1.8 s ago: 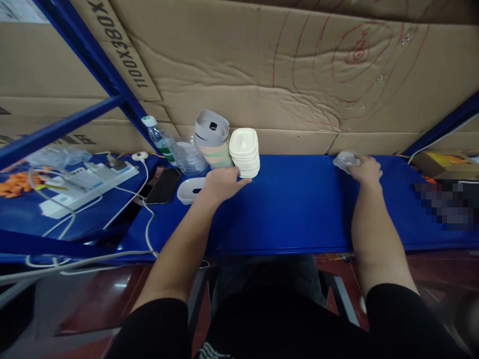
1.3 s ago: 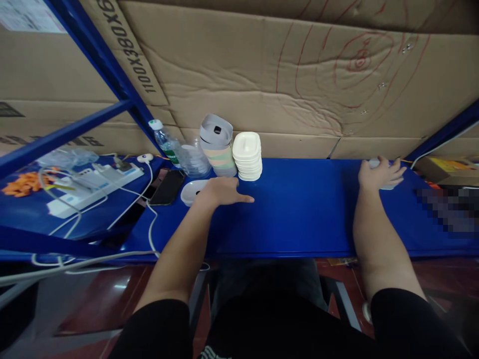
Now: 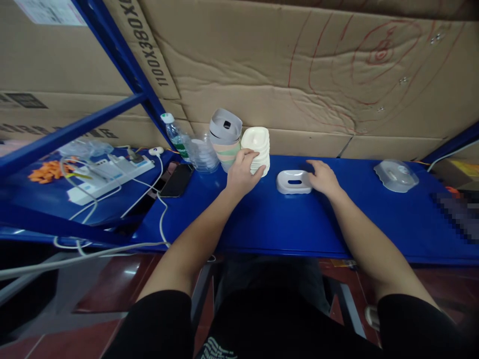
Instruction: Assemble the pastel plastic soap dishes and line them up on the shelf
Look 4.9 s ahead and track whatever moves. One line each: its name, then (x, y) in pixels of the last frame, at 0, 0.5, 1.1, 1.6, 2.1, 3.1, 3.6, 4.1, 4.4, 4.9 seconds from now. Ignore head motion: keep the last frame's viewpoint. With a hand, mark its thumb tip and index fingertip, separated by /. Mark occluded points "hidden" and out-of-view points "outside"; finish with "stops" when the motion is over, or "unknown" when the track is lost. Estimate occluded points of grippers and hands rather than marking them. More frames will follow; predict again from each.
gray slotted soap tray: (295, 182) (311, 173) (323, 170) (320, 170) (315, 172) (275, 194) stops
cream soap dish base: (255, 141) (256, 144) (286, 196) (283, 198) (283, 199) (271, 207) (270, 205) hidden hidden hidden
left hand: (262, 167)/(258, 154) (250, 161)/(255, 153) (275, 209)/(278, 195) (280, 204)/(277, 188) (280, 204)/(277, 187) (272, 191)/(270, 187) (271, 188)/(271, 184) (268, 187)/(271, 183) (267, 187)/(270, 183) (263, 172)/(261, 169)
right hand: (308, 174)/(306, 161) (295, 182)/(290, 173) (289, 188)/(288, 182) (311, 175)/(306, 161) (306, 182)/(310, 160) (272, 211)/(270, 182) (271, 207)/(268, 185) stops

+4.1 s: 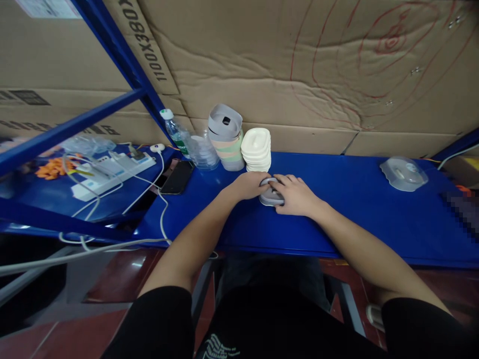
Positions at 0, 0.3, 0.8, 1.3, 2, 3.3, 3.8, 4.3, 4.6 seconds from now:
clear plastic lid: (204, 148) (204, 148) (204, 148) (202, 146) (202, 146) (203, 147) (202, 146) (185, 130) (216, 125)
left hand: (269, 185)/(272, 181) (268, 185)/(271, 181) (264, 170)/(262, 166) (195, 137)/(184, 127) (202, 142)/(198, 138) (209, 145)/(204, 145) (209, 146)/(206, 143) (195, 136)/(190, 133) (191, 135)/(198, 131)
right hand: (277, 207)/(268, 184) (274, 207)/(266, 183) (275, 207)/(268, 184) (275, 207)/(268, 184) (275, 208)/(268, 184) (275, 207)/(268, 184) (276, 205)/(270, 183) (275, 208)/(270, 181) (277, 191)/(280, 159)

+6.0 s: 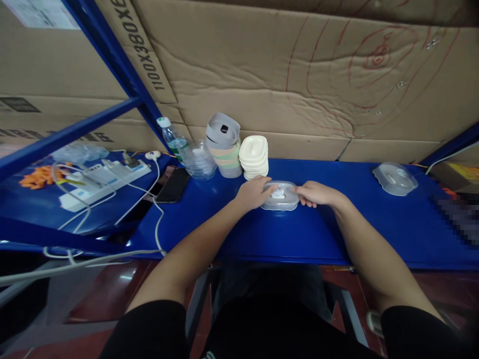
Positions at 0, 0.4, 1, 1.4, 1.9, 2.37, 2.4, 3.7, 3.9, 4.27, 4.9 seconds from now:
gray slotted soap tray: (279, 198) (279, 198) (276, 196) (277, 198) (281, 193) (345, 170) (348, 171) (382, 176) stops
clear plastic lid: (279, 193) (278, 192) (276, 191) (277, 193) (281, 189) (344, 167) (348, 168) (383, 173) stops
cream soap dish base: (254, 149) (254, 149) (254, 149) (254, 149) (254, 149) (254, 149) (254, 149) (255, 152) (257, 148) (290, 175) (282, 194)
left hand: (276, 186)/(272, 181) (274, 185)/(269, 183) (272, 183)/(269, 181) (273, 183)/(269, 186) (272, 181)/(270, 185) (275, 193)/(270, 184) (275, 193)/(270, 184) (254, 169)/(253, 162) (256, 169)/(255, 162) (273, 193)/(274, 188) (250, 166)/(252, 166)
right hand: (288, 189)/(304, 204) (289, 186)/(297, 193) (283, 189)/(280, 177) (283, 187)/(279, 179) (283, 201)/(275, 183) (337, 170)/(345, 161) (341, 169)/(349, 162) (285, 188)/(284, 176) (289, 183)/(289, 171) (308, 161)/(303, 166) (296, 192)/(305, 202)

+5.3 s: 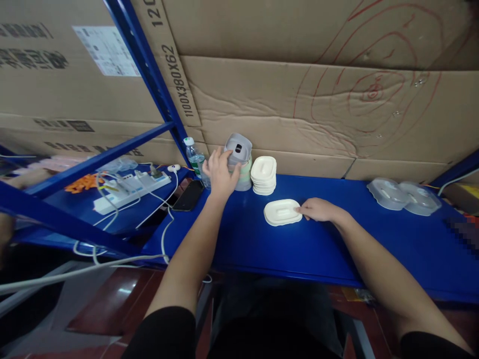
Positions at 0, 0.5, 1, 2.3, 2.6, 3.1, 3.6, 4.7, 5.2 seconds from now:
cream soap dish base: (283, 212) (279, 213) (280, 213) (281, 223) (281, 223) hidden hidden hidden hidden
gray slotted soap tray: (238, 149) (238, 145) (232, 134) (280, 210) stops
clear plastic lid: (215, 172) (215, 172) (215, 172) (215, 172) (215, 172) (215, 172) (214, 169) (285, 186) (282, 201)
left hand: (239, 165)/(231, 152) (238, 164)/(234, 155) (231, 160)/(227, 157) (269, 203)/(264, 210) (268, 202)/(264, 206) (265, 197)/(257, 202) (219, 164)/(206, 158) (267, 180)/(263, 186) (274, 192)/(267, 188)
right hand: (293, 209)/(308, 220) (288, 214)/(305, 222) (289, 213)/(306, 221) (292, 203)/(302, 212) (290, 206)/(301, 215) (288, 206)/(302, 215) (288, 206)/(303, 215) (297, 196)/(297, 184) (293, 197)/(300, 208)

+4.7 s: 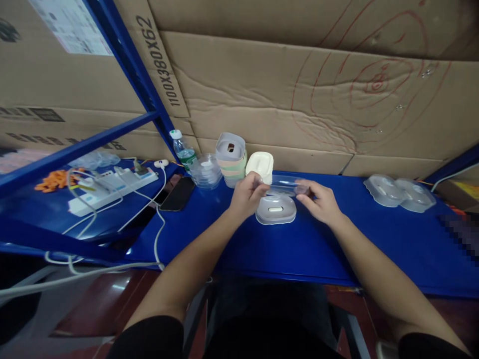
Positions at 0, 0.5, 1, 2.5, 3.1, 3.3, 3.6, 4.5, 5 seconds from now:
gray slotted soap tray: (275, 208) (275, 208) (276, 210) (333, 186) (360, 186) stops
clear plastic lid: (283, 185) (279, 201) (276, 205) (333, 183) (360, 183) stops
cream soap dish base: (260, 164) (260, 164) (260, 164) (260, 164) (260, 167) (261, 168) (260, 169) (285, 208) (283, 208)
left hand: (264, 180)/(259, 185) (270, 191)/(263, 186) (270, 196)/(260, 201) (270, 193)/(263, 195) (265, 185)/(262, 178) (263, 184)/(258, 171) (258, 183)/(257, 176) (274, 214)/(269, 211) (233, 164)/(225, 150)
right hand: (296, 196)/(295, 183) (291, 197)/(297, 207) (287, 200)/(301, 213) (323, 186)/(328, 175) (346, 181)/(355, 178) (329, 181)/(334, 175) (302, 194)/(302, 185) (293, 205)/(304, 205) (292, 203)/(304, 205)

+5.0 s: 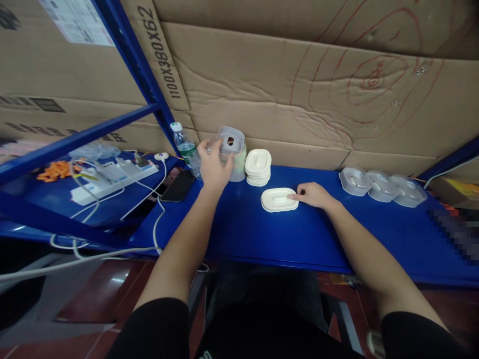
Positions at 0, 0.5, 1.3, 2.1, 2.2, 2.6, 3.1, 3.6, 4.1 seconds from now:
gray slotted soap tray: (231, 141) (228, 132) (290, 180) (282, 190) (281, 194) (280, 201) stops
clear plastic lid: (207, 163) (207, 163) (207, 163) (207, 163) (207, 163) (207, 163) (207, 161) (190, 130) (281, 181)
left hand: (233, 157)/(224, 143) (229, 153)/(222, 151) (271, 179)/(267, 188) (272, 192)/(270, 190) (271, 195)/(266, 198) (265, 185)/(260, 187) (215, 161)/(205, 157) (195, 140)/(192, 146) (265, 169)/(261, 181)
right hand: (289, 196)/(300, 199) (289, 196)/(301, 200) (297, 185)/(297, 185) (291, 185)/(302, 202) (288, 189)/(303, 204) (286, 194)/(302, 205) (286, 194)/(301, 205) (285, 195)/(300, 205) (293, 189)/(295, 189)

